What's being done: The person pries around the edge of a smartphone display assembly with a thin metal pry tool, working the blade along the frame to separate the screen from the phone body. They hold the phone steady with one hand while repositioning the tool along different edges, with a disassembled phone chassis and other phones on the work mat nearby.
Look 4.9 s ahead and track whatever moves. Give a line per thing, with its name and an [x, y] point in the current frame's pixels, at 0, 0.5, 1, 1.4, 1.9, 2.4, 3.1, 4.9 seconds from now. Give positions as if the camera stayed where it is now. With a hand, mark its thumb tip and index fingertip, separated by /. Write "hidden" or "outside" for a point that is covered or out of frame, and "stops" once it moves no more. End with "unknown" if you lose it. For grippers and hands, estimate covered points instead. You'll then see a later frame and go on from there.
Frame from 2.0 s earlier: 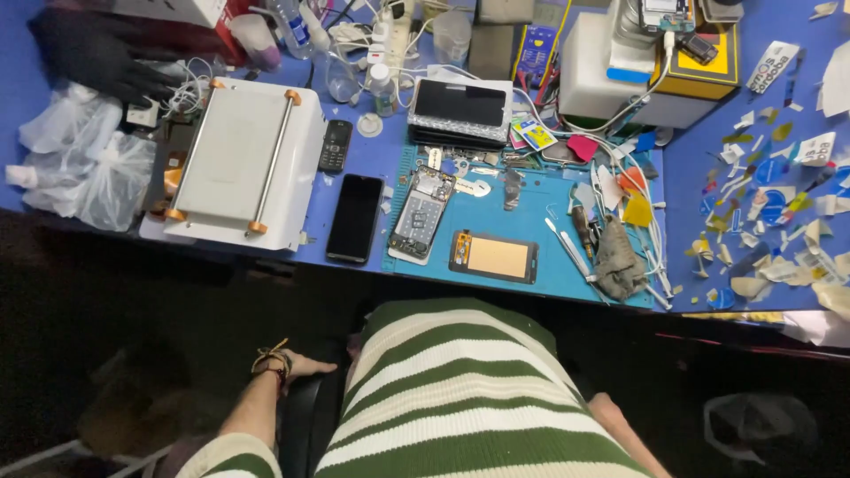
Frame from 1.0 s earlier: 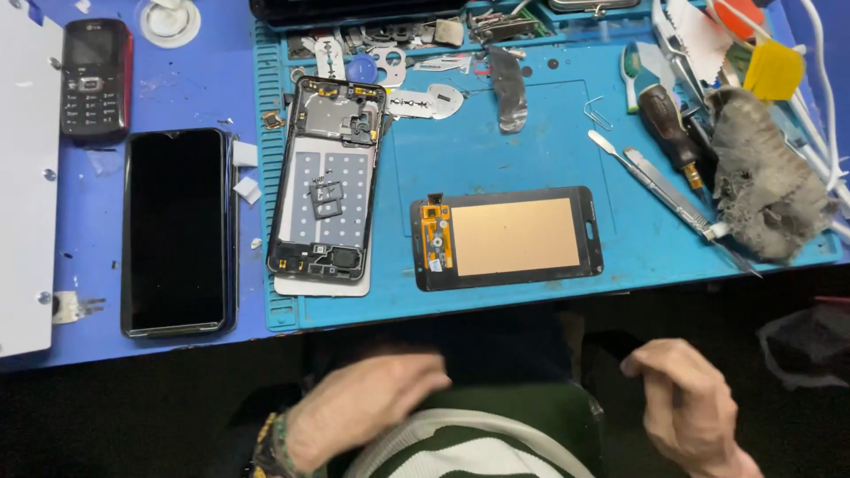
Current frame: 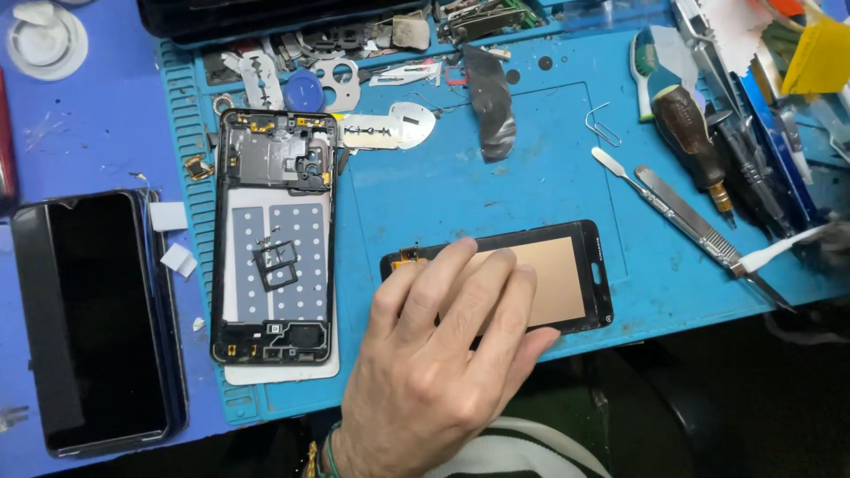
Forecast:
smartphone display assembly with copper back: [497, 287] [492, 303] [491, 292] [502, 290] [498, 307] [498, 315] [491, 326] [500, 287]
thin metal pry tool: [656, 203] [656, 203] [676, 189] [686, 188] [720, 215] [747, 236] [692, 291] hidden
dirty gray rag: [803, 138] [796, 108] stops
left hand: [551, 333]/[528, 274] [562, 342]/[526, 245] [553, 331]/[507, 243] [569, 325]/[498, 226] [580, 337]/[475, 241] [568, 316]/[479, 251] [552, 293]/[548, 277] [557, 282]/[572, 292]
right hand: [787, 147]/[805, 93] [714, 260]/[707, 215] [708, 215]/[713, 197] [723, 211]/[729, 195] unknown

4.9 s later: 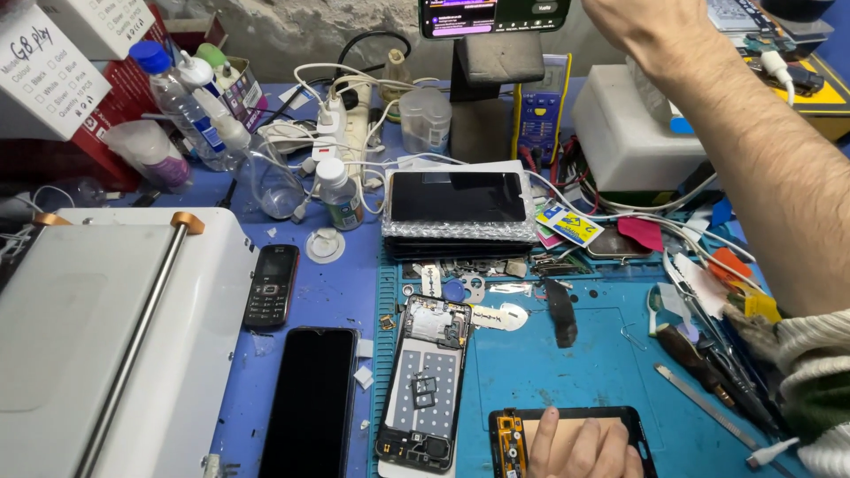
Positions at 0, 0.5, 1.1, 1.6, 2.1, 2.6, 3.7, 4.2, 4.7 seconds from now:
smartphone display assembly with copper back: [571, 449] [574, 450] [585, 466] [585, 453] [579, 438] [568, 428] [574, 427] stops
thin metal pry tool: hidden hidden hidden [844, 408] [800, 429] [751, 411] [735, 437] [731, 444] [728, 450]
left hand: [620, 438]/[632, 442] [624, 438]/[637, 437] [628, 450]/[640, 463] [640, 474]/[642, 449] outside/[634, 404] [618, 426]/[621, 399] [626, 416]/[628, 410] stops

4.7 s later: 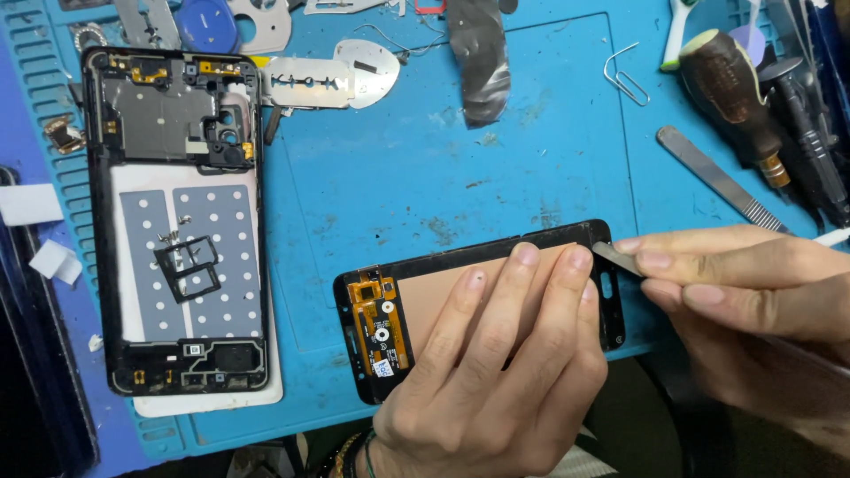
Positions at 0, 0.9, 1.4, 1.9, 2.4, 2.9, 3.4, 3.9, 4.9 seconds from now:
thin metal pry tool: [733, 319] [779, 256] [735, 218] [713, 208] [708, 240] [715, 227] [728, 223] [731, 234] [724, 231]
left hand: [581, 305]/[586, 284] [589, 305]/[594, 291] [578, 295]/[582, 294] [577, 287]/[566, 296] [569, 283]/[564, 305] [574, 299]/[564, 305] [566, 294]/[561, 297] [567, 301]/[554, 311] [555, 302]/[563, 296]
right hand: [659, 295]/[703, 282] [707, 239]/[733, 223] [691, 211]/[672, 220] [693, 198]/[673, 200] [706, 239]/[700, 229] [696, 234]/[704, 225] [691, 223]/[678, 204] [721, 214]/[671, 226] [707, 219]/[684, 219]

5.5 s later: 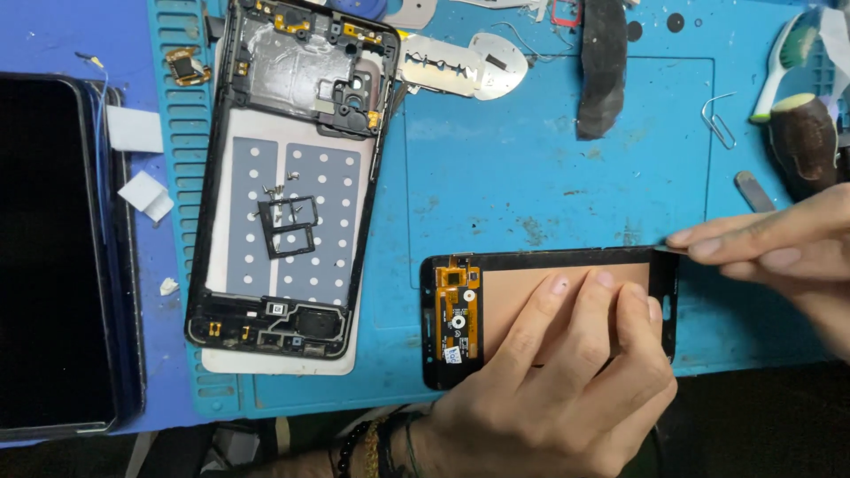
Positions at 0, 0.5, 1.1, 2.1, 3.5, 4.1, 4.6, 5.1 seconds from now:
smartphone display assembly with copper back: [549, 316] [549, 319] [549, 320] [554, 319] [553, 323] [554, 322] [557, 322] [531, 342]
thin metal pry tool: [773, 264] [747, 264] [745, 262] [739, 257] [710, 260] [713, 244] [688, 232] [710, 241]
left hand: [638, 303]/[649, 297] [633, 305]/[648, 298] [642, 308]/[645, 304] [638, 320]/[643, 308] [646, 340]/[637, 332] [646, 348]/[634, 344] [646, 359]/[634, 358] [545, 402]/[487, 293]
right hand: [742, 260]/[748, 254] [702, 257]/[694, 274] [692, 256]/[710, 257] [677, 260]/[690, 255] [649, 262]/[671, 245] [628, 259]/[667, 234] [617, 254]/[653, 238] [628, 252]/[675, 220]

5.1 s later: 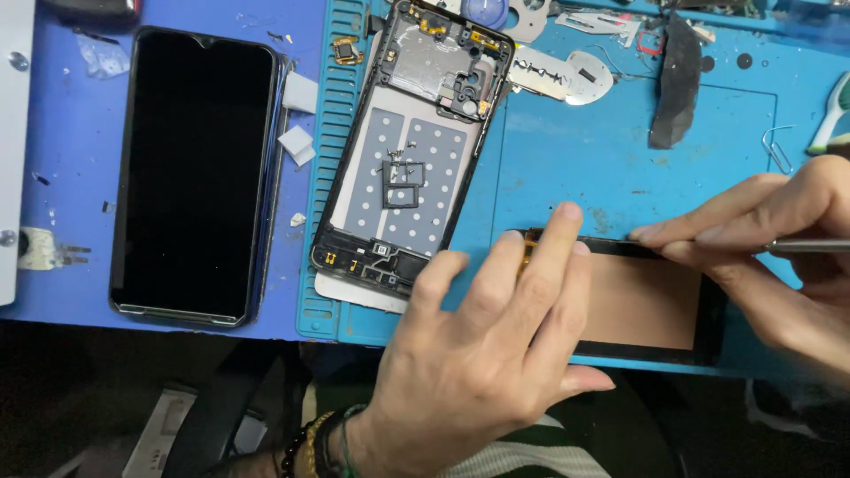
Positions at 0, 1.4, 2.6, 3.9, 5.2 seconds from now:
smartphone display assembly with copper back: [611, 299] [593, 303] [591, 301] [591, 302] [599, 306]
thin metal pry tool: [764, 244] [677, 259] [708, 243] [687, 266] [732, 262]
left hand: [615, 355]/[581, 253] [559, 302]/[581, 276] [561, 292]/[584, 269] [557, 293]/[581, 274] [564, 295]/[592, 275]
right hand: [688, 252]/[734, 224] [624, 266]/[652, 245] [668, 238]/[649, 241] [628, 258]/[633, 267] [677, 261]/[664, 264]

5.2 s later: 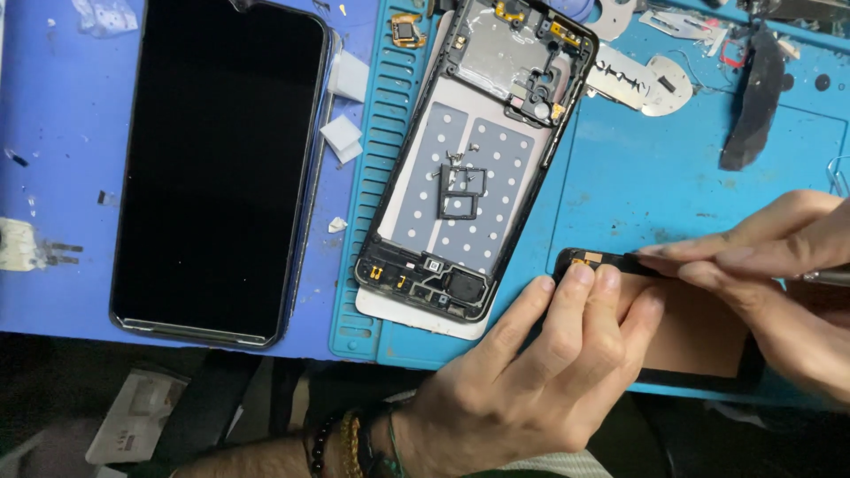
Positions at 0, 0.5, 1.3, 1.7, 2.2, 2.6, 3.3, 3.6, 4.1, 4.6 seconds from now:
thin metal pry tool: [764, 271] [782, 265] [746, 257] [729, 248] [731, 228] [726, 239] [700, 252] [700, 255] [702, 252] [702, 261]
left hand: [609, 305]/[649, 287] [613, 302]/[649, 285] [620, 317]/[647, 290] [615, 312]/[634, 290] [611, 306]/[637, 286] [607, 297]/[627, 290] [605, 303]/[618, 293] stops
right hand: [704, 267]/[688, 269] [709, 263]/[668, 256] [661, 253]/[668, 245] [652, 255]/[668, 247] [681, 234]/[665, 238] [673, 248]/[645, 261] [665, 247]/[653, 268] [668, 244]/[673, 247] [664, 241]/[668, 261] [660, 247]/[667, 260]

